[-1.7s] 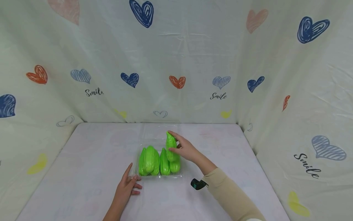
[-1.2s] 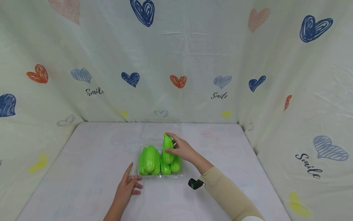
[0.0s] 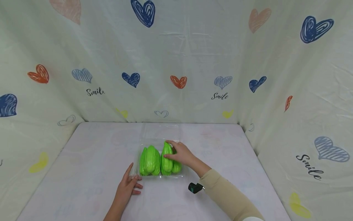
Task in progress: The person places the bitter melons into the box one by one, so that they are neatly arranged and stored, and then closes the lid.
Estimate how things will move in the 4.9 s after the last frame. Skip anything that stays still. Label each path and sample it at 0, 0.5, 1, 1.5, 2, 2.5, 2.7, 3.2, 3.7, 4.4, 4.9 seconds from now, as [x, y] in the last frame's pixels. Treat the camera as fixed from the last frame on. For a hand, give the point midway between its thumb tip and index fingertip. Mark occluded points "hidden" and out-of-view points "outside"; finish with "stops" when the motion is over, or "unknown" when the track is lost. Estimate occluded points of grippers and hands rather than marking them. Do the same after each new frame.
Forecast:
left hand: [133, 171] [133, 171] [132, 171] [133, 171] [132, 171] [130, 173] [129, 172] [126, 162] [129, 150] [136, 143] [139, 141]
right hand: [162, 150] [163, 151] [162, 153] [161, 153] [161, 152] [163, 151] [164, 150] [169, 147] [175, 142] [179, 139] [179, 139]

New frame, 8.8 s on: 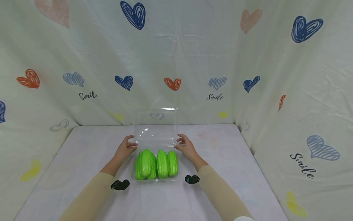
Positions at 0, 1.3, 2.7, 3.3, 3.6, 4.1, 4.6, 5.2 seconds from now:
left hand: [132, 143] [131, 130] [125, 131] [124, 139] [123, 145] [124, 154] [124, 161] [124, 166]
right hand: [174, 141] [174, 130] [177, 131] [177, 137] [177, 141] [177, 148] [177, 154] [177, 161]

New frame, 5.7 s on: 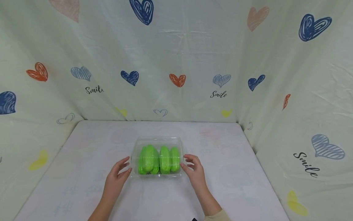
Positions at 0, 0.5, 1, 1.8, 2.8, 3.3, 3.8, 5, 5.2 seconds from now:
left hand: [127, 164] [126, 164] [126, 166] [126, 167] [126, 169] [127, 173] stops
right hand: [180, 162] [181, 165] [181, 168] [181, 171] stops

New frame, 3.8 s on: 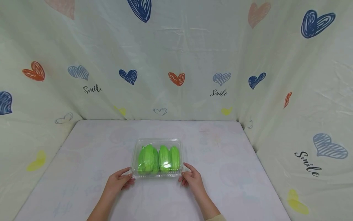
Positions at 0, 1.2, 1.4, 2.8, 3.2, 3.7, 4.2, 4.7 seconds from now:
clear plastic box with hinged lid: [158, 158] [158, 158] [158, 158] [158, 158] [158, 158] [158, 158] [158, 158] [163, 153]
left hand: [127, 174] [127, 175] [127, 175] [128, 175] [127, 175] [127, 175] [128, 174] [134, 167]

